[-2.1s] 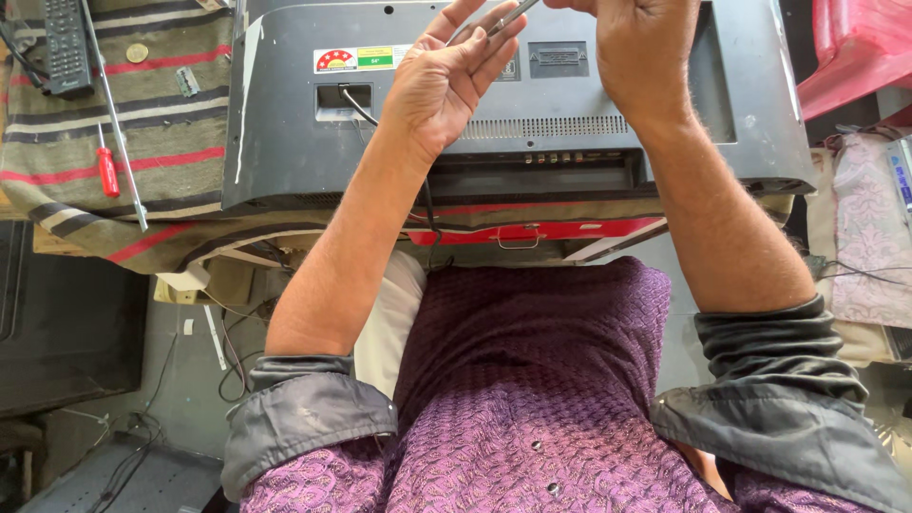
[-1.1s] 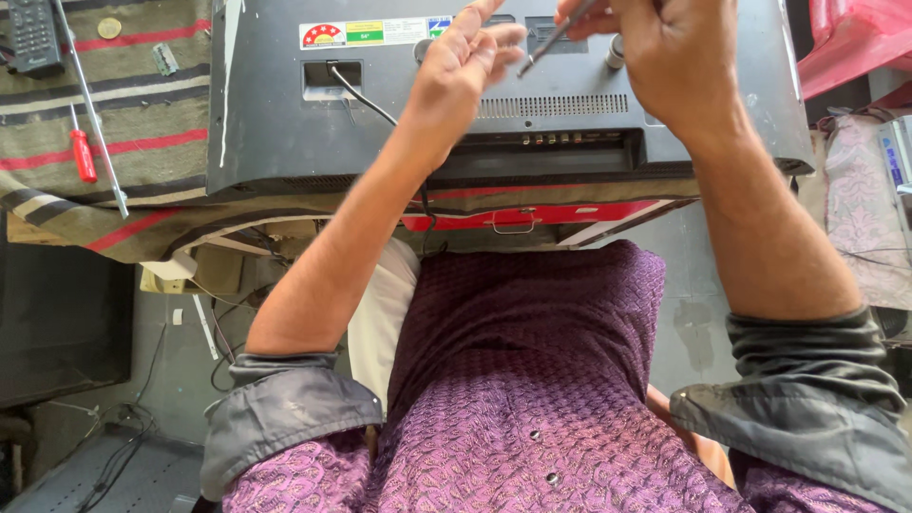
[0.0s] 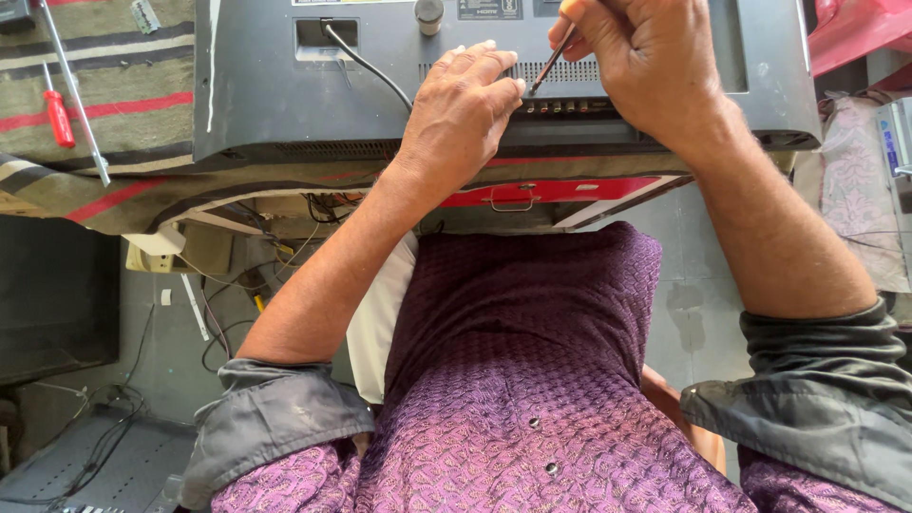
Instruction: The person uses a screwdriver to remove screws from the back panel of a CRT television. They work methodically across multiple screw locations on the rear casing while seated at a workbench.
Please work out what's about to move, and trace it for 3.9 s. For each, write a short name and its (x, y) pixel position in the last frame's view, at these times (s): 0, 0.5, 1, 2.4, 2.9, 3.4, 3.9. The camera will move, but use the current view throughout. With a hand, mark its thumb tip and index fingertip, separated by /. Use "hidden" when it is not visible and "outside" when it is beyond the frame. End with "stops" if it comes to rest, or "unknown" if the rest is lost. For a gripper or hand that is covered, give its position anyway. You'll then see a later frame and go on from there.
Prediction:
orange-handled screwdriver: (569, 34) (549, 46) (541, 41) (617, 23) (312, 44) (256, 101) (186, 173)
small red screwdriver: (57, 113) (57, 113) (57, 113) (57, 113) (44, 142) (31, 170) (357, 298)
left hand: (513, 101)/(517, 88) (509, 104)/(512, 91) (508, 106)/(523, 92) (208, 44)/(199, 52) unknown
right hand: outside/(570, 19) (548, 8)/(540, 12) (549, 12)/(535, 25) (605, 9)/(601, 30) (301, 47)/(315, 45) unknown

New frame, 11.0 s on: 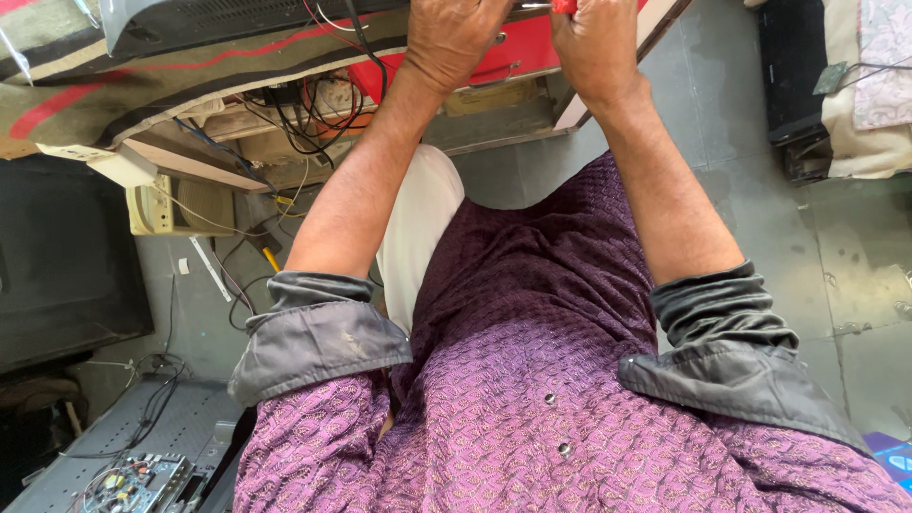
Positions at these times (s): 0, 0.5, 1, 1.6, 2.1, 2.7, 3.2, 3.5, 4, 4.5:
small red screwdriver: hidden (561, 9) (565, 3) (551, 23) outside outside outside outside outside outside
gray television: (285, 14) (285, 14) (285, 14) outside outside outside outside outside outside outside

